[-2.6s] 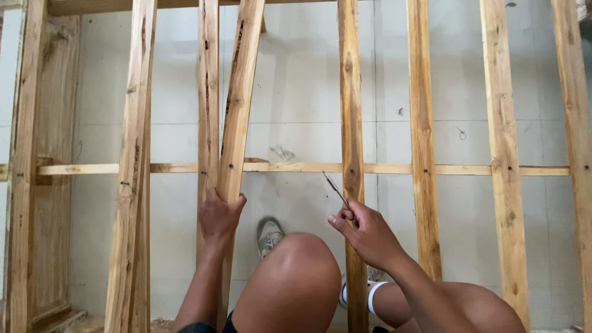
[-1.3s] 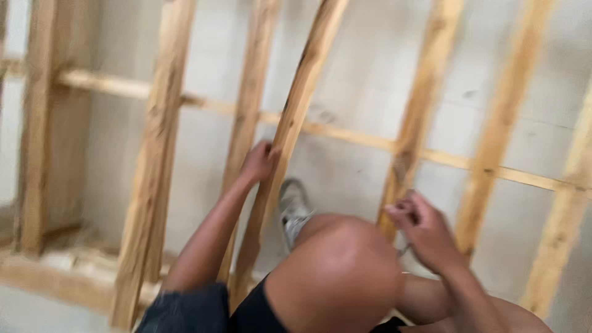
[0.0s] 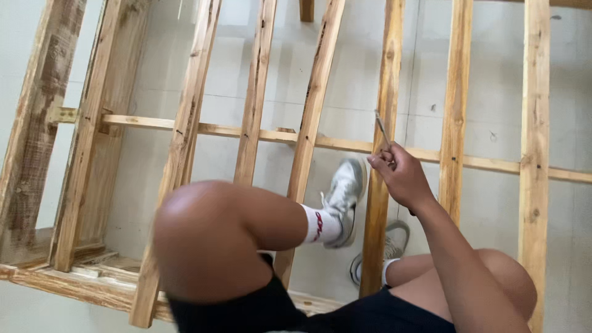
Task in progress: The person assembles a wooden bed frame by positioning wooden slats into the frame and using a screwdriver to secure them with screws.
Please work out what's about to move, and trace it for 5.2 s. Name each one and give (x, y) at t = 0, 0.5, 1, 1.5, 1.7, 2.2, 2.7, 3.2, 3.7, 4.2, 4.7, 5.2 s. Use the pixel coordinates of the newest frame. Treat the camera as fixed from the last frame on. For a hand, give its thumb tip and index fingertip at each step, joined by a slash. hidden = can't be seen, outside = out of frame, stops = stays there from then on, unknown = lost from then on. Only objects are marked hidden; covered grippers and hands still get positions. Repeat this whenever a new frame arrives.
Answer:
red and black screwdriver: (388, 143) (381, 153) (366, 149) (401, 90) (417, 65) (439, 33) (418, 36) (395, 38) (354, 174) stops
wooden slat with dark-streaked edge: (311, 116) (311, 116) (311, 116) (311, 116) (311, 116) (303, 57) (319, 62) (324, 75) (320, 115) (321, 110) (314, 109) (310, 108)
right hand: (372, 156)/(383, 164) (365, 163)/(377, 170) (354, 167)/(366, 169) (385, 106)/(394, 114) (390, 66)/(413, 74) (397, 42)/(430, 46) (386, 54)/(412, 56) (374, 72)/(396, 70) (344, 185)/(356, 191) (346, 186)/(360, 192) stops

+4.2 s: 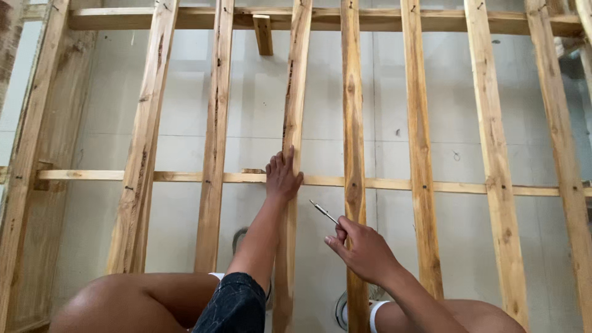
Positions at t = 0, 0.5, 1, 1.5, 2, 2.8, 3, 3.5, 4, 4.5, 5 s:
red and black screwdriver: (336, 222) (338, 221) (334, 221) (335, 220) (336, 227) (328, 238) (321, 219) (306, 207) (276, 226) (245, 218) (236, 204)
wooden slat with dark-streaked edge: (291, 146) (284, 145) (280, 144) (281, 156) (282, 166) (281, 147) stops
left hand: (300, 175)/(290, 147) (292, 172)/(281, 150) (293, 169)/(280, 151) (293, 229)/(266, 222) (290, 239)/(274, 239) (320, 194)/(326, 192) (291, 181)/(298, 178) (246, 172)/(263, 173) (244, 180)/(255, 183) (212, 162)/(226, 159) (193, 146)/(204, 139)
right hand: (326, 238)/(342, 242) (329, 238)/(344, 241) (326, 238)/(343, 242) (333, 235)/(340, 237) (344, 233)/(337, 241) (320, 231)/(314, 224) (321, 243)/(320, 231) (331, 231)/(334, 218) (291, 256)/(296, 252) (252, 241)/(263, 238) (246, 225)/(255, 222)

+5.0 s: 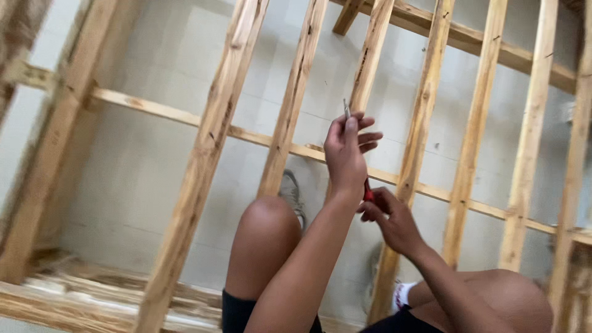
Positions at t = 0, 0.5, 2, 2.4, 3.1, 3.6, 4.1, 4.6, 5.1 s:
red and black screwdriver: (365, 183) (393, 198) (382, 163) (376, 159) hidden hidden hidden (376, 163) (372, 164)
wooden slat with dark-streaked edge: (359, 104) (359, 104) (359, 104) (360, 144) (391, 115) (403, 109) (400, 113) stops
left hand: (351, 121)/(360, 118) (377, 164)/(380, 163) (354, 166)/(354, 169) (350, 183)/(333, 178) (353, 180)/(336, 176) (350, 166)/(345, 155) (345, 167)/(346, 161) stops
right hand: (361, 203)/(362, 202) (404, 224)/(411, 219) (391, 171)/(394, 165) (385, 163)/(387, 163) (384, 162)/(377, 161) (388, 160)/(381, 164) (389, 166)/(382, 166) (385, 167)/(384, 170) (367, 168)/(386, 169)

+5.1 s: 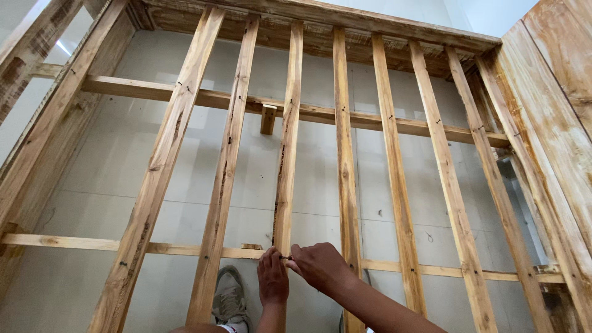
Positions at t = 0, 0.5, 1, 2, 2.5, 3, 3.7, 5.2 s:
wooden slat with dark-streaked edge: (283, 211) (283, 210) (280, 228) (279, 229) (280, 226) (279, 226) (276, 234) (277, 245)
left hand: (282, 260)/(281, 254) (280, 260)/(281, 254) (281, 259)/(279, 256) (283, 261)/(278, 258) (283, 261)/(279, 259) (282, 261)/(278, 260) (292, 261)/(276, 257) (273, 285)/(271, 289)
right hand: (286, 264)/(305, 260) (303, 255)/(302, 258) (302, 255)/(302, 254) (289, 258)/(297, 256) (298, 253)/(299, 257) (289, 256)/(293, 256) (288, 258)/(301, 257) (294, 262)/(299, 264)

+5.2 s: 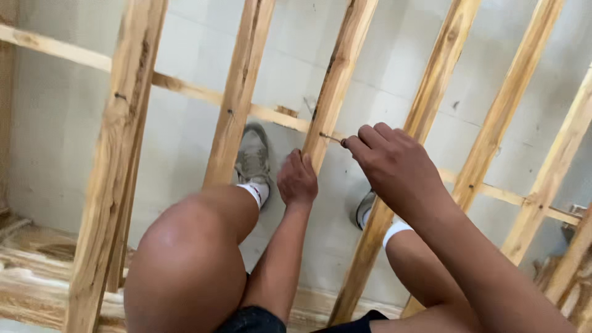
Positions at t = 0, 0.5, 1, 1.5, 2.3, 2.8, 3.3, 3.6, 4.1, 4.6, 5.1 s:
red and black screwdriver: (344, 142) (356, 132) (349, 129) (352, 128) (342, 132) (341, 132) (353, 125) (341, 132) (326, 146) (337, 134) (335, 133)
wooden slat with dark-streaked edge: (327, 109) (327, 95) stops
black screw: (322, 134) (326, 123) (321, 122) (319, 120) (325, 121) (324, 122) (324, 122) (323, 121) (309, 124) stops
left hand: (306, 151)/(302, 153) (330, 143)/(316, 104) (331, 142)/(315, 104) (331, 137)/(315, 101) (331, 140)/(315, 103) (333, 137)/(314, 103) (329, 139)/(314, 104) stops
right hand: (354, 146)/(360, 150) (362, 142)/(374, 141) (368, 131)/(356, 135) (345, 128)/(371, 135) (344, 137)/(358, 144) (351, 137)/(350, 144) (353, 118)/(373, 128) (349, 142)/(352, 142) (349, 164)/(339, 150) (354, 141)/(362, 141) (363, 140)/(359, 139)

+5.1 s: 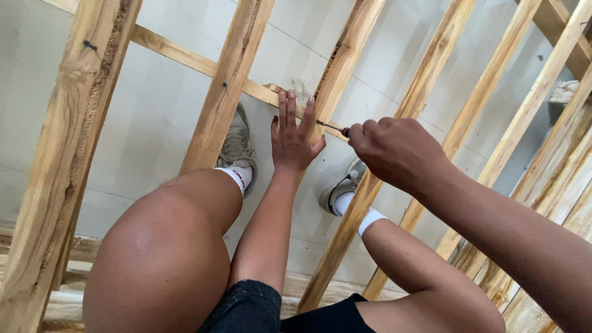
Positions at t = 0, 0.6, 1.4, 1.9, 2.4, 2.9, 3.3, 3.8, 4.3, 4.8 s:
red and black screwdriver: (347, 132) (359, 124) (348, 136) (338, 136) (356, 128) (352, 133) (347, 136) (380, 127) (351, 135) (342, 140)
right hand: (376, 142)/(371, 141) (364, 125)/(373, 131) (370, 146)/(361, 139) (350, 150)/(353, 153) (366, 135)/(373, 144) (373, 140)/(372, 143) (369, 149)/(364, 144) (382, 120)/(387, 138) (372, 150)/(368, 143) (362, 156)/(361, 161)

